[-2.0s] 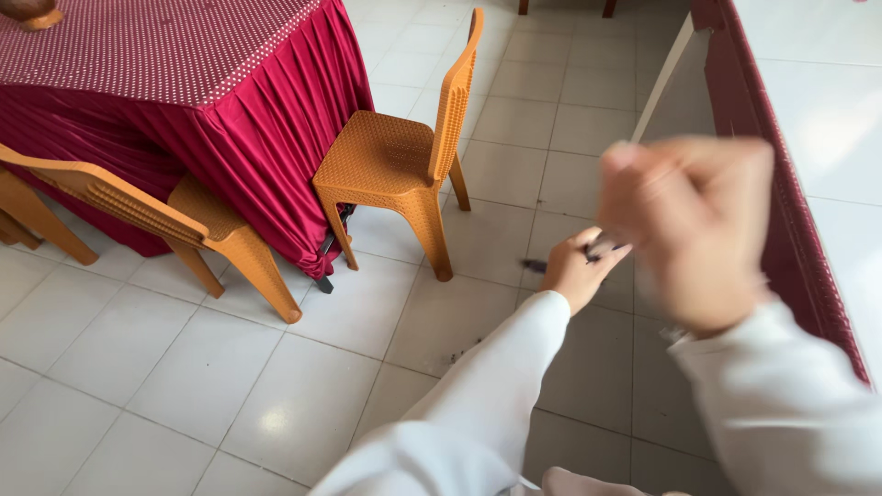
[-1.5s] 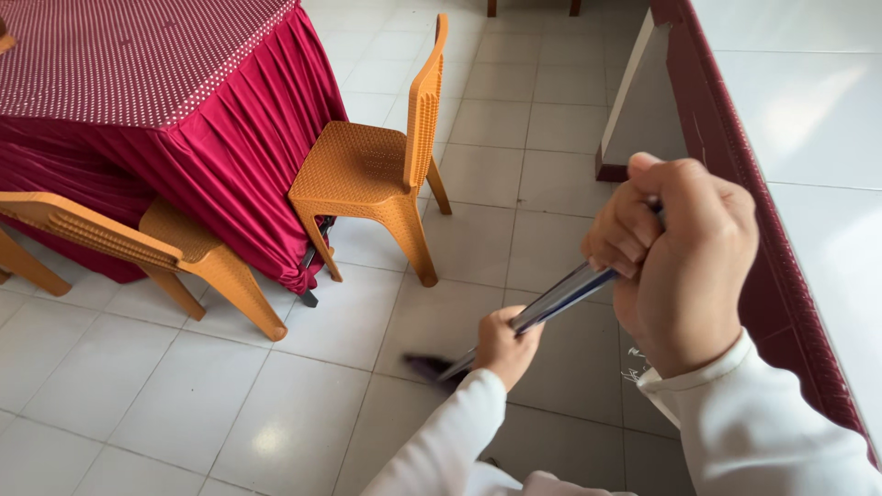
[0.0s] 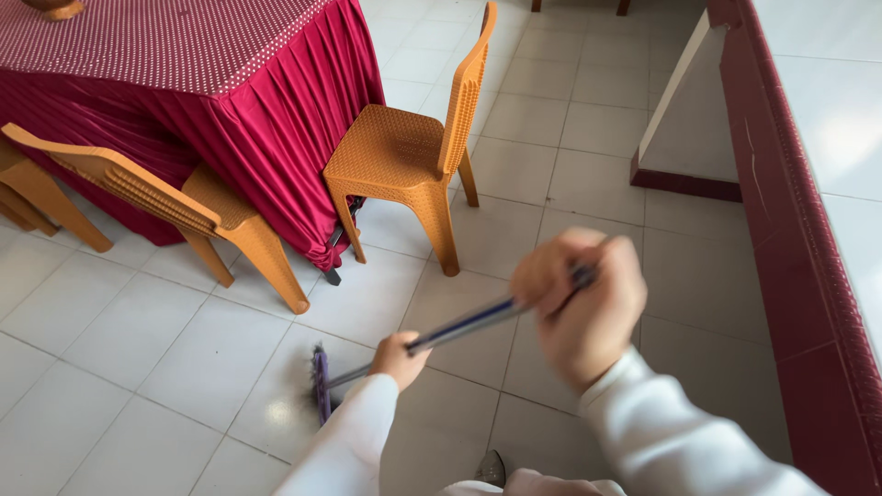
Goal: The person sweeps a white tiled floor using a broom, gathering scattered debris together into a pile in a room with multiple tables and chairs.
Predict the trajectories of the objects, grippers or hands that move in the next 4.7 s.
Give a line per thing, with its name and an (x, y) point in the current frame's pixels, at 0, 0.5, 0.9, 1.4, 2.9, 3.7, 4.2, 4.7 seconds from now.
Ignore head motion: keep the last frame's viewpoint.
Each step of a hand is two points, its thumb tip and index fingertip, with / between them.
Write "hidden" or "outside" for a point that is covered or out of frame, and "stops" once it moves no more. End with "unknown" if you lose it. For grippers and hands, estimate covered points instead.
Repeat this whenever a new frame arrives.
broom with grey-blue handle and purple head: (425, 343) (588, 319) (538, 334) (460, 334) (417, 266) (338, 284) (282, 248) (277, 298)
left hand: (435, 342)/(425, 354) (615, 334)/(600, 333) (566, 346)/(543, 366) (487, 336)/(470, 359) (461, 274)/(453, 288) (369, 295)/(365, 299) (353, 237)/(349, 245) (309, 308)/(306, 313)
right hand: (601, 226)/(578, 284) (588, 151)/(576, 245) (561, 153)/(557, 222) (521, 157)/(514, 219) (489, 3)/(445, 99) (371, 141)/(374, 187) (177, 184)/(218, 223) (251, 173)/(262, 216)

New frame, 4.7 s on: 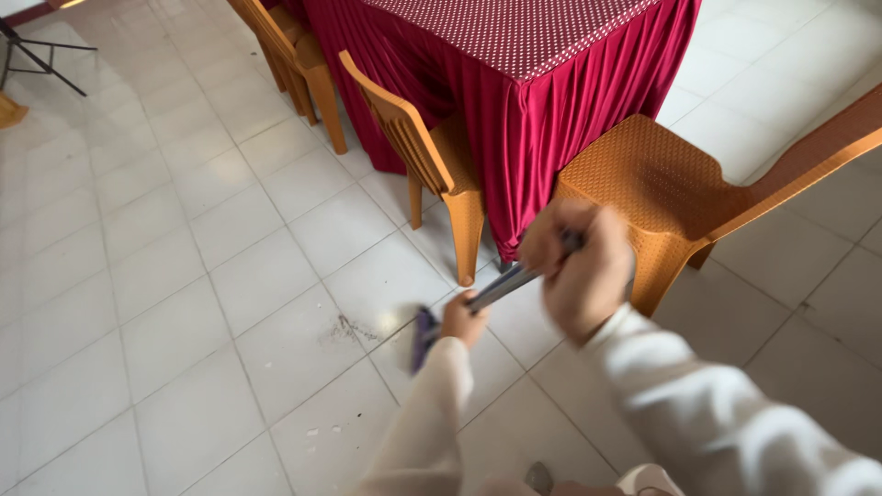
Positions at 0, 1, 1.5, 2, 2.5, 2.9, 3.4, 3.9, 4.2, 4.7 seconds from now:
broom with grey-blue handle and purple head: (482, 299) (436, 305) (451, 376) (420, 329) (376, 263) (392, 375) (351, 269) (388, 288) (373, 265) (417, 243)
left hand: (485, 300)/(479, 303) (435, 305)/(432, 317) (451, 401)/(447, 441) (414, 328)/(408, 350) (372, 273)/(376, 308) (391, 385)/(396, 412) (347, 280)/(346, 299) (384, 293)/(393, 316) (379, 259)/(367, 267) (425, 245)/(426, 267)
right hand: (570, 208)/(557, 257) (426, 211)/(456, 246) (416, 119)/(440, 172) (353, 201)/(395, 228) (338, 54)/(366, 100) (332, 197)/(363, 228) (340, 133)/(365, 175) (308, 125)/(351, 158) (373, 192)/(400, 210) (366, 89)/(395, 128)

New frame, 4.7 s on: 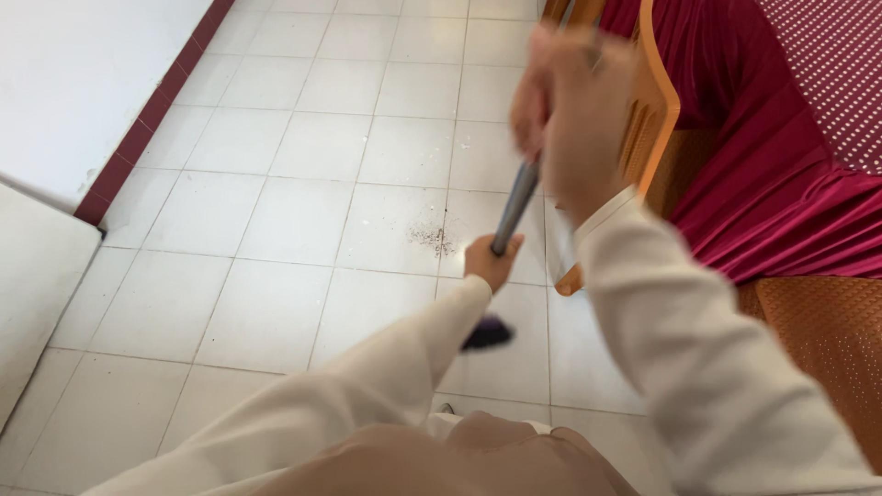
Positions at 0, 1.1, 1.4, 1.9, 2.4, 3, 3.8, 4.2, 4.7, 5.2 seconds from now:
broom with grey-blue handle and purple head: (503, 237) (508, 194) (502, 174) (423, 215) (455, 196) (392, 193) (417, 190) (462, 137) (466, 178) (572, 102)
left hand: (521, 238)/(506, 257) (523, 198)/(516, 190) (513, 179)/(494, 192) (430, 220)/(426, 243) (449, 218)/(440, 237) (397, 212)/(390, 226) (432, 198)/(425, 211) (478, 162)/(465, 163) (485, 188)/(479, 184) (592, 127)/(571, 154)
right hand: (556, 52)/(554, 118) (550, 153)/(545, 189) outside/(595, 56) (409, 48)/(435, 100) outside/(558, 39) (415, 59)/(420, 100) (408, 56)/(427, 98) (518, 24)/(514, 64) (483, 111)/(489, 137) outside

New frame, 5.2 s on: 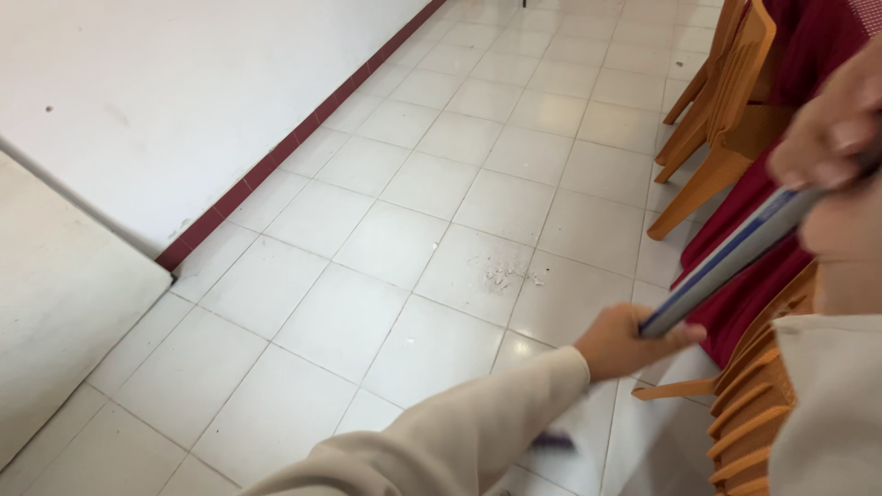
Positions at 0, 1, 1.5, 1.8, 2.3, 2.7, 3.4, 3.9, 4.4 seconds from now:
broom with grey-blue handle and purple head: (664, 317) (505, 261) (445, 283) (466, 231) (405, 248) (459, 218) (474, 237) (557, 227) (591, 199)
left hand: (690, 335)/(656, 352) (507, 277)/(495, 293) (458, 255)/(448, 271) (471, 225)/(467, 223) (412, 262)/(402, 283) (468, 225)/(465, 233) (503, 251)/(502, 256) (574, 253)/(554, 280) (605, 236)/(593, 237)
right hand: (769, 109)/(758, 168) (683, 11)/(665, 58) (434, 152)/(442, 184) (422, 183)/(444, 204) (444, 112)/(446, 149) (447, 151)/(452, 175) (458, 171)/(480, 201) (595, 36)/(611, 86) (692, 56)/(675, 111)

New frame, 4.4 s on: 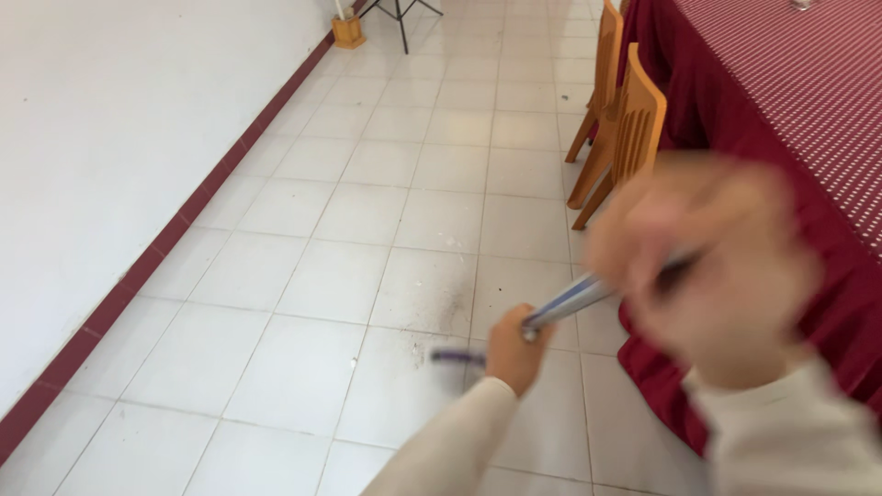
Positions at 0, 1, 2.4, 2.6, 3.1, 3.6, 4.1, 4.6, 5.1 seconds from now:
broom with grey-blue handle and purple head: (537, 320) (518, 248) (443, 266) (453, 250) (454, 282) (423, 236) (436, 206) (482, 168) (510, 145)
left hand: (552, 326)/(538, 327) (534, 260)/(520, 270) (462, 267)/(463, 269) (475, 261)/(471, 272) (474, 298)/(474, 298) (434, 267)/(430, 277) (455, 233)/(449, 243) (504, 206)/(491, 223) (531, 182)/(520, 190)
right hand: (665, 205)/(651, 270) (637, 32)/(646, 80) (408, 174)/(426, 210) (452, 172)/(461, 204) (444, 191)/(454, 226) (483, 66)/(496, 105) (435, 93)/(438, 125) outside/(510, 13) (539, 44)/(537, 65)

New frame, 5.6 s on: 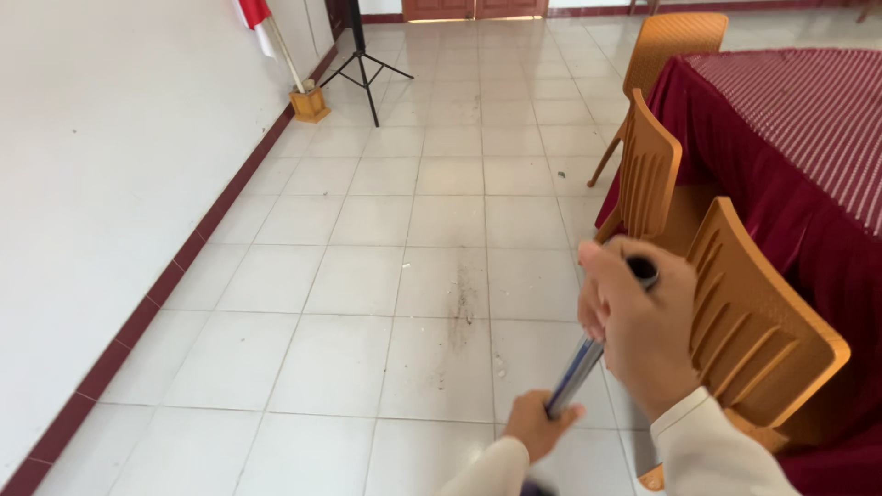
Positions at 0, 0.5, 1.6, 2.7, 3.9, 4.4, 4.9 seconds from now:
broom with grey-blue handle and purple head: (560, 398) (674, 442) (603, 355) (519, 307) (379, 300) (389, 229) (401, 205)
left hand: (582, 409)/(554, 426) (694, 470)/(656, 472) (617, 379)/(598, 384) (539, 317)/(515, 343) (398, 318)/(391, 336) (409, 258)/(400, 275) (444, 229)/(438, 217)
right hand: (588, 250)/(621, 305) (862, 182)/(876, 257) (772, 97)/(738, 167) (557, 44)/(566, 94) (364, 158)/(377, 192) (354, 40)/(364, 91) (366, 108)/(384, 136)

